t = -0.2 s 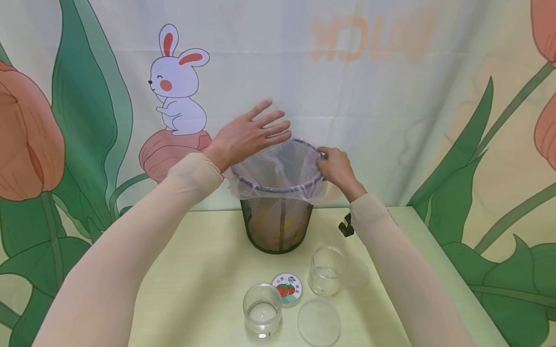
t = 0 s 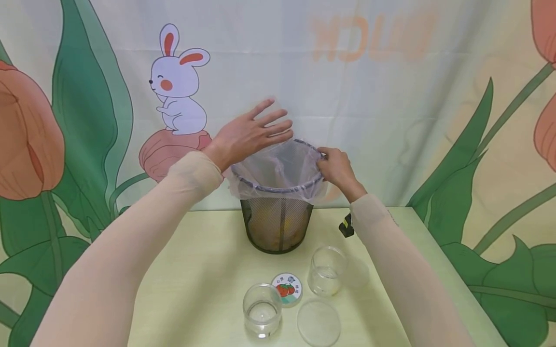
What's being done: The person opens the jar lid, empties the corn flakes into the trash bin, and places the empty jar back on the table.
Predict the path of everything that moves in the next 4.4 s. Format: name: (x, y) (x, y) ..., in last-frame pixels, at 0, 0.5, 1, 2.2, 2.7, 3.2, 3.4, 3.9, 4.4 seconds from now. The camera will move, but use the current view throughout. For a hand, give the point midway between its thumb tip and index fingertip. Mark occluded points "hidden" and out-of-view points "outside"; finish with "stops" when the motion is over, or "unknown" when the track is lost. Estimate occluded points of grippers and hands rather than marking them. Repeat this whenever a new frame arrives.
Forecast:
clear plastic jar: (260, 126) (260, 124) (263, 129) (267, 113) (257, 107) (246, 119) (238, 129) (227, 150) (220, 161)
left hand: (265, 140) (265, 140) (265, 149) (265, 119) (252, 116) (242, 126) (237, 135) (226, 153) (220, 164)

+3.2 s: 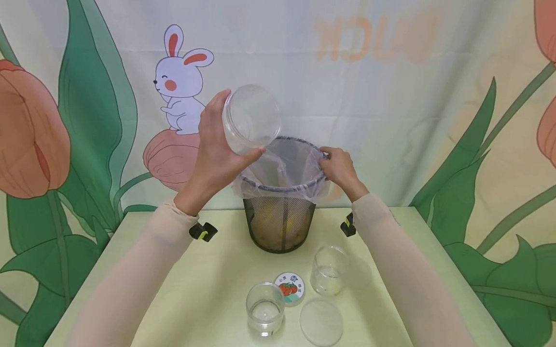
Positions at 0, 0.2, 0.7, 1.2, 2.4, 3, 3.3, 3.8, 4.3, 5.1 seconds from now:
clear plastic jar: (250, 120) (243, 129) (231, 150) (225, 161) (217, 207) (216, 227) (221, 238) (221, 246) (227, 256) hidden
left hand: (247, 126) (241, 135) (230, 153) (225, 164) (218, 205) (215, 223) (220, 232) (223, 240) (227, 249) unknown
right hand: (311, 156) (311, 156) (310, 155) (308, 151) (299, 153) (298, 185) (301, 204) (305, 233) (304, 246) unknown

